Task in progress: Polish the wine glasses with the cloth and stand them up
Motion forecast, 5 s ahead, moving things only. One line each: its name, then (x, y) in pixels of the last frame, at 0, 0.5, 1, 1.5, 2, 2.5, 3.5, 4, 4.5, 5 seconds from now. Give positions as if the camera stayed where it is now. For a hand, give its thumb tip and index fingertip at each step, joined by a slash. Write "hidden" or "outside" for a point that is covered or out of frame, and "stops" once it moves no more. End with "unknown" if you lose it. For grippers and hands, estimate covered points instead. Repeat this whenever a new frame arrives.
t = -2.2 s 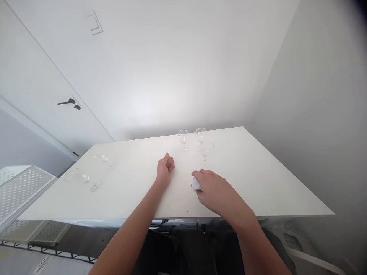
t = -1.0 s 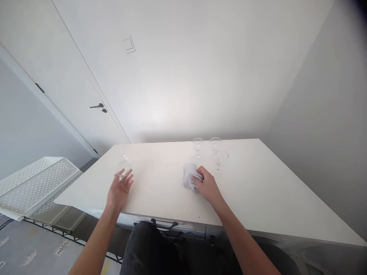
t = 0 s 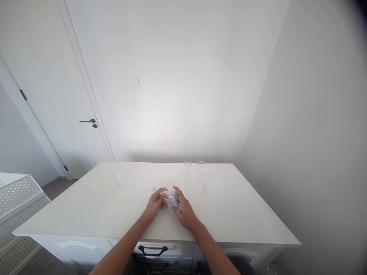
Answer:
pale grey cloth: (173, 199) (174, 199) (176, 198) (176, 203) (176, 199) (170, 190) (174, 194) (159, 185) (171, 177) (172, 182)
clear wine glass: (166, 196) (166, 194) (167, 193) (166, 197) (165, 196) (165, 191) (165, 191) (159, 191) (162, 190) (166, 188)
left hand: (166, 192)/(169, 192) (170, 196)/(171, 190) (172, 200)/(173, 192) (172, 202)/(174, 192) (166, 193)/(169, 194) (161, 192)/(169, 199) (167, 196)/(169, 190) (166, 197)/(171, 195) (168, 202)/(165, 209) (166, 196)/(170, 198)
right hand: (175, 208)/(173, 188) (180, 200)/(177, 183) (181, 200)/(179, 186) (180, 203)/(183, 186) (185, 203)/(180, 192) (174, 192)/(175, 186) (178, 192)/(177, 184) (161, 202)/(153, 190) (161, 190)/(160, 194) (179, 175)/(173, 171)

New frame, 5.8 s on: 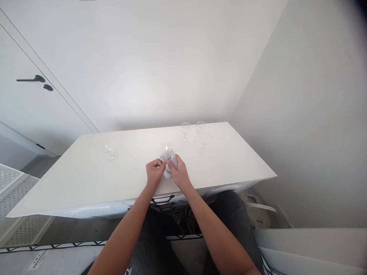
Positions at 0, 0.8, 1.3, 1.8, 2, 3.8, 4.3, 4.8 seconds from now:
pale grey cloth: (169, 163) (166, 178) (171, 171) (175, 172) (171, 177) (184, 159) (184, 164) (181, 164)
clear wine glass: (167, 154) (157, 163) (156, 158) (166, 165) (162, 165) (188, 143) stops
clear wine glass: (107, 148) (107, 148) (107, 148) (107, 148) (107, 148) (107, 148) (108, 148) (125, 149)
left hand: (167, 161)/(161, 169) (154, 156)/(160, 152) (161, 158)/(154, 148) (179, 169)/(169, 156) (173, 173)/(168, 155) (105, 171)/(100, 173) (119, 158)/(103, 153) (126, 150)/(125, 147)
right hand: (168, 160)/(168, 157) (161, 167)/(160, 179) (176, 159)/(169, 162) (181, 165)/(177, 172) (173, 166)/(172, 172) (185, 159)/(184, 154) (183, 161)/(184, 164) (179, 165)/(177, 161)

